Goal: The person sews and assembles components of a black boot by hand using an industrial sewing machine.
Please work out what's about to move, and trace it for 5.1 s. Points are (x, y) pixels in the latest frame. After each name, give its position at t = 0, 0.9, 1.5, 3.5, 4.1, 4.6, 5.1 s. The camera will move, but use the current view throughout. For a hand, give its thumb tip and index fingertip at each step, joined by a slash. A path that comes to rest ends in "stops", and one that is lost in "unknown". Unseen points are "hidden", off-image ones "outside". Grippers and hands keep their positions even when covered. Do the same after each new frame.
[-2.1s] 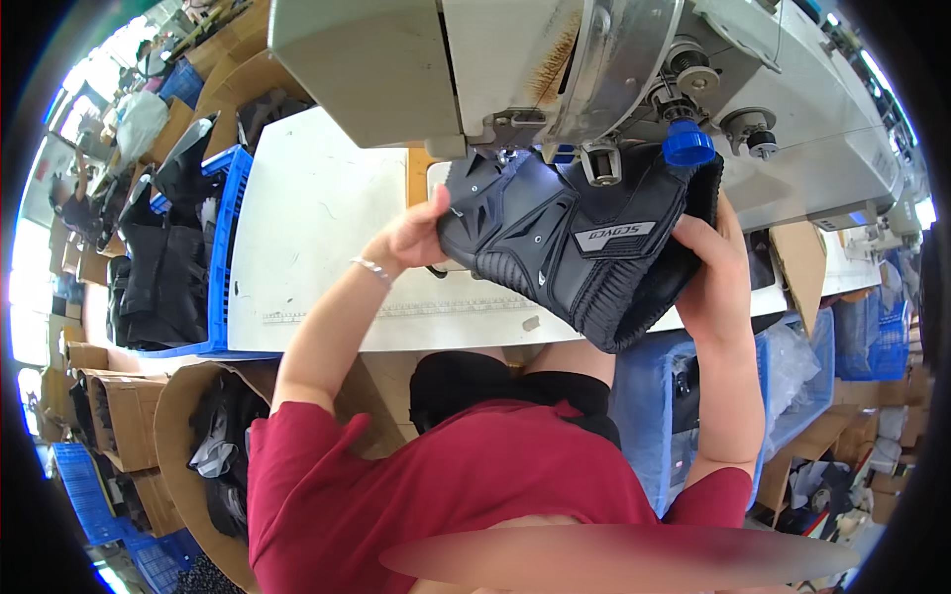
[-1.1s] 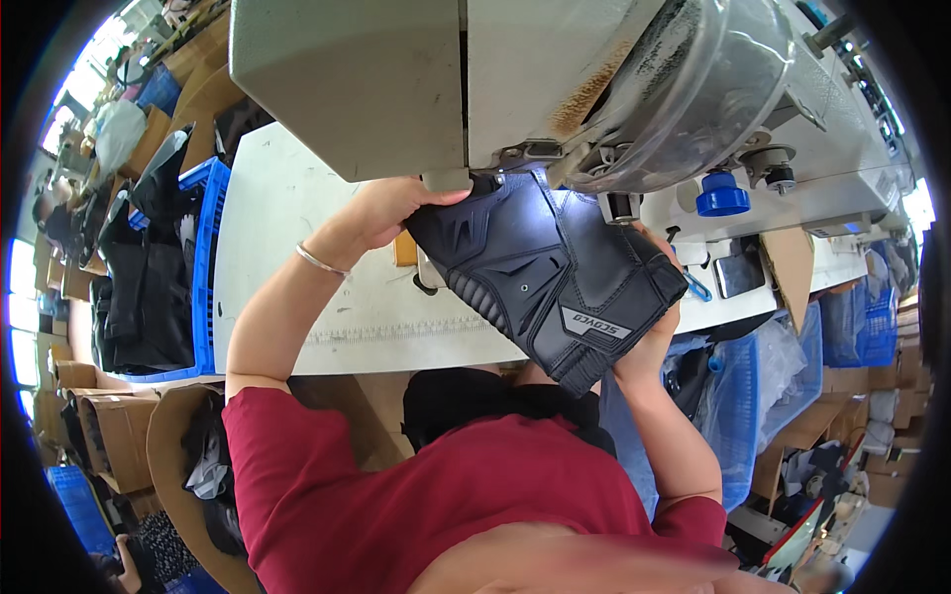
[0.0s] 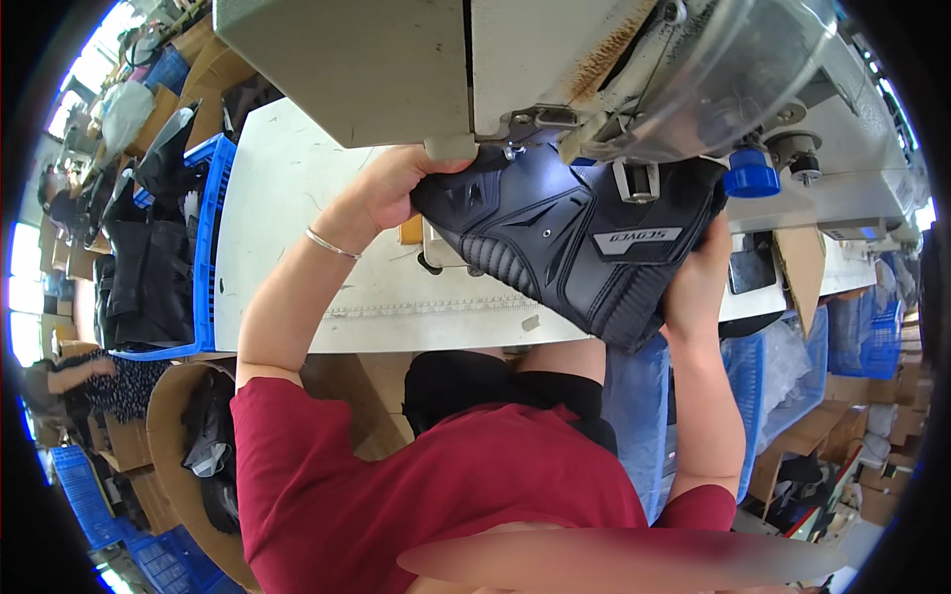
black boot upper: (572, 238) (580, 207) (575, 204) (573, 196) (565, 202) (564, 201) (545, 201)
left hand: (467, 152)/(479, 142) (471, 168)/(488, 174) (477, 184)/(499, 199) (497, 180)/(494, 159) (500, 181)/(498, 160) (500, 182)/(496, 161) (421, 119)/(423, 105)
right hand: (659, 226)/(675, 170) (655, 257)/(661, 232) (675, 227)/(677, 209) (895, 236)/(887, 218) (908, 212)/(905, 206) (907, 206)/(901, 193) (597, 263)/(587, 239)

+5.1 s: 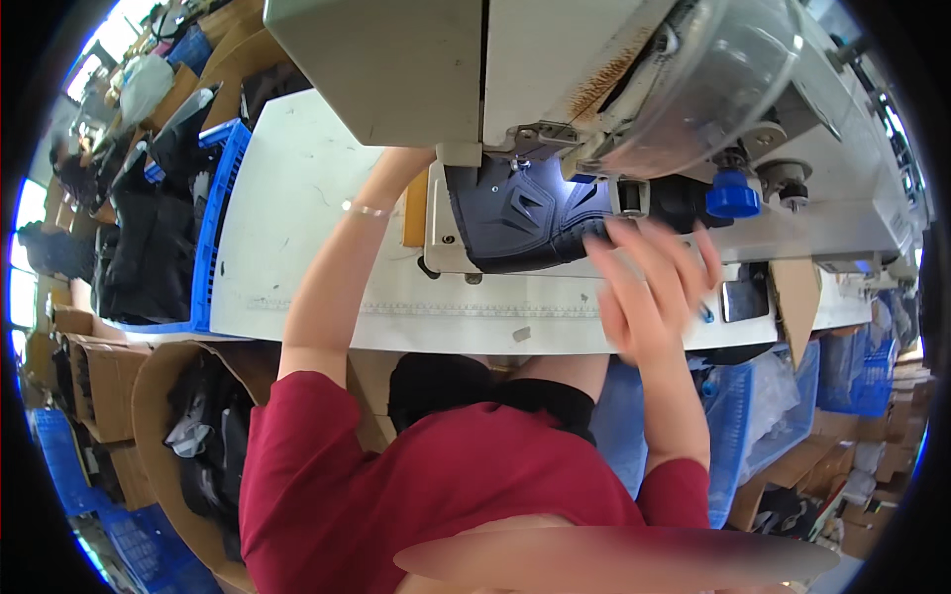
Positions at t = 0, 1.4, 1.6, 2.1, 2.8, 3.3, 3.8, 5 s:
black boot upper: (557, 215) (480, 193) (476, 192) (478, 183) (504, 197) (509, 205) (522, 214) (518, 204)
left hand: (450, 122)/(454, 109) (478, 240)/(496, 213) (482, 237)/(496, 212) (476, 231)/(497, 209) (439, 202)/(477, 179) (436, 175)/(471, 168) (483, 267)/(502, 211) (486, 270)/(514, 250)
right hand: (604, 274)/(596, 250) (598, 224)/(585, 229) (601, 223)/(587, 228) (599, 222)/(586, 229) (570, 242)/(557, 242) (551, 251)/(536, 242) (570, 271)/(571, 265) (610, 199)/(589, 166)

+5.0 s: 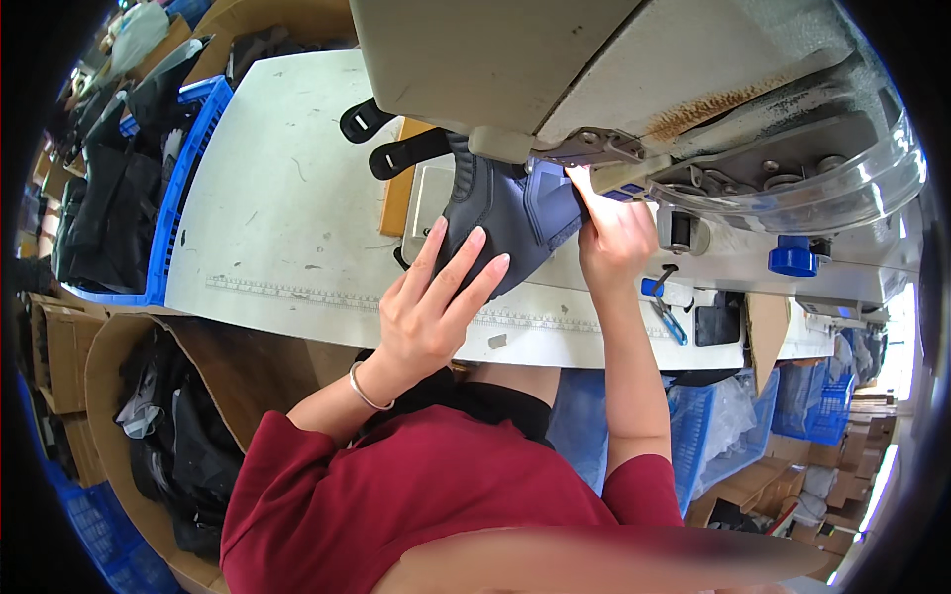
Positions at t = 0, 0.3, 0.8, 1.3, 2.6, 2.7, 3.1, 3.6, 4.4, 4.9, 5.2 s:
black boot upper: (502, 208) (503, 203) (507, 203) (505, 193) (499, 175) (502, 176) (492, 176) (362, 146) (390, 229) (393, 233) (398, 221)
left hand: (459, 277)/(492, 258) (455, 273)/(501, 247) (484, 268)/(508, 238) (480, 252)/(504, 218) (462, 195)/(477, 171) (462, 191)/(478, 170) (440, 187)/(471, 169) (386, 280)/(393, 247) (320, 304)/(359, 227) (318, 318)/(356, 239) (321, 297)/(356, 231)
right hand: (598, 211)/(583, 174) (597, 207)/(583, 173) (583, 203)/(590, 189) (585, 207)/(590, 194) (578, 205)/(587, 187) (575, 193)/(584, 195) (567, 223)/(576, 198) (394, 194)/(386, 187) (488, 284)/(474, 263) (489, 295)/(475, 273) (492, 297)/(479, 280)

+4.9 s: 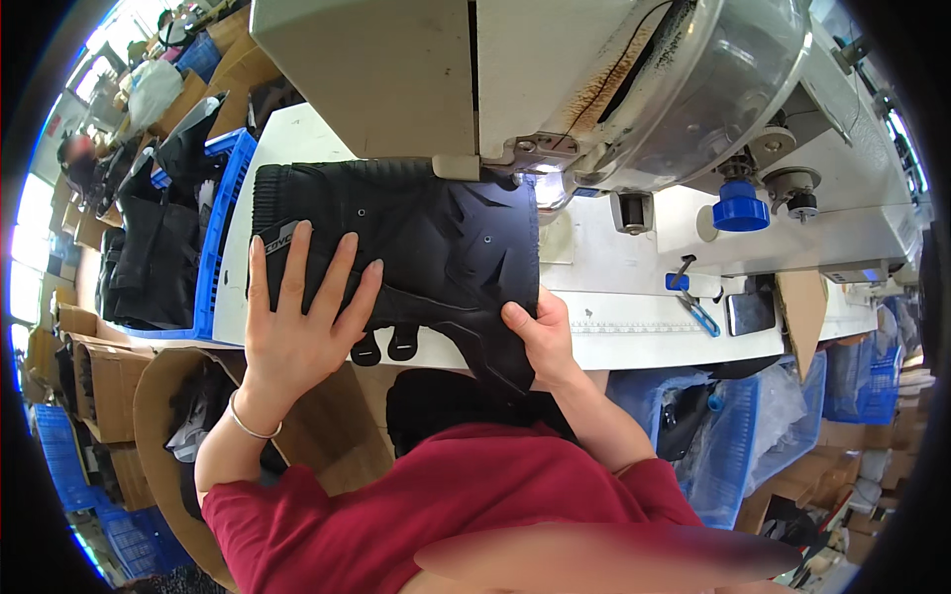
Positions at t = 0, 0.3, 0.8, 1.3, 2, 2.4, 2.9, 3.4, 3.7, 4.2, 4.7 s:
black boot upper: (409, 255) (412, 245) (420, 242) (433, 216) (442, 199) (376, 267) (371, 326) (424, 325) (405, 269) (402, 260) (410, 262)
left hand: (351, 337)/(374, 264) (352, 318)/(373, 257) (347, 330)/(375, 249) (343, 249)/(371, 177) (384, 209)/(391, 151) (301, 310)/(287, 256) (223, 253)/(229, 232) (404, 155)/(388, 180) (401, 404)/(424, 339) (347, 307)/(366, 280) (354, 313)/(372, 285)
right hand: (506, 304)/(493, 285) (509, 306)/(497, 292) (529, 343)/(517, 346) (518, 292)/(503, 300) (570, 256)/(547, 248) (465, 321)/(451, 271) (399, 316)/(419, 290) (453, 303)/(464, 286) (508, 235)/(492, 225) (515, 230)/(500, 222) (517, 230)/(506, 225)

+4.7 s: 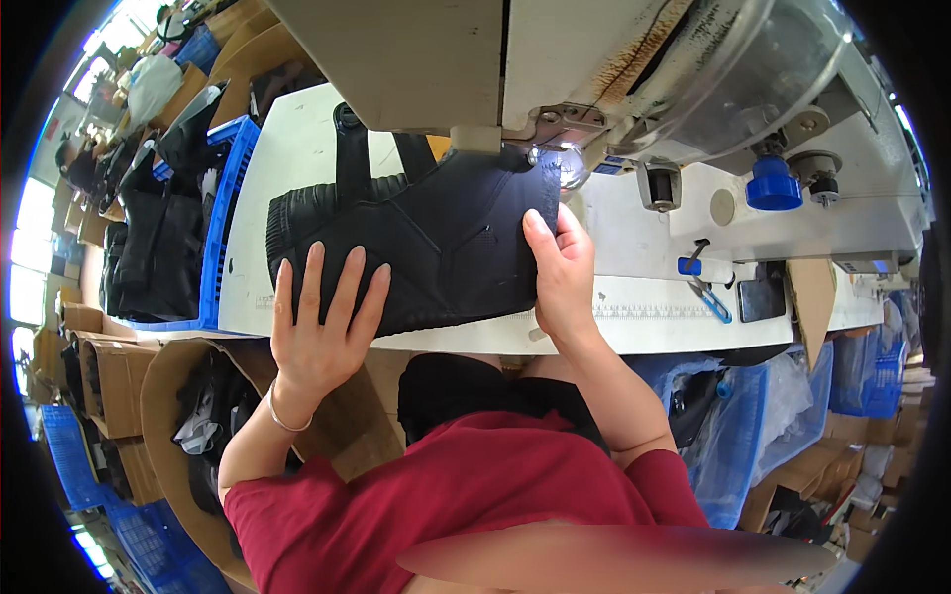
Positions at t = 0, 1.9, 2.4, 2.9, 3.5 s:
black boot upper: (419, 245) (423, 158) (296, 239) (164, 482) hidden
left hand: (361, 298)/(379, 269) (357, 191)/(374, 144) (248, 289)/(250, 258) (187, 457)/(181, 473) (378, 533)/(396, 506)
right hand: (529, 211)/(518, 205) (559, 293)/(551, 295) (562, 291)/(554, 293) (561, 286)/(553, 289) (590, 371)/(591, 370)

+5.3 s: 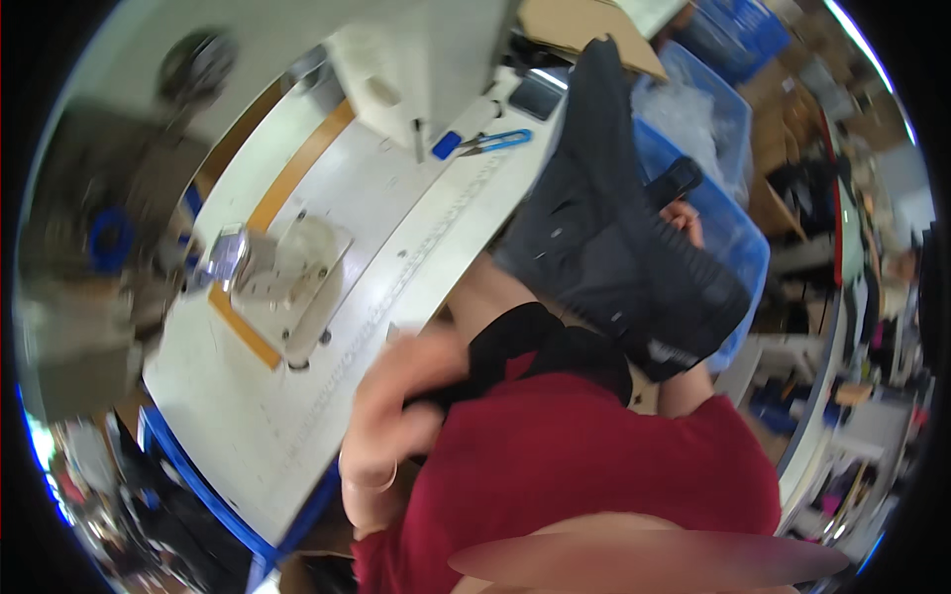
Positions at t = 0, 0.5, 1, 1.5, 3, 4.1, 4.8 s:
black boot upper: (617, 245) (502, 280) (461, 295) (361, 384) (348, 385) (331, 369) (337, 373)
left hand: (428, 436)/(420, 384) (417, 308)/(405, 294) (351, 257)/(370, 265) (312, 337)/(307, 341) (285, 315)/(289, 328) (237, 309)/(233, 310) (227, 301)/(230, 280)
right hand: (667, 216)/(664, 205) (521, 205)/(509, 198) (523, 220)/(514, 206) (496, 370)/(481, 353) (310, 273)/(313, 254) (292, 221)/(280, 197) (282, 227)/(277, 210)

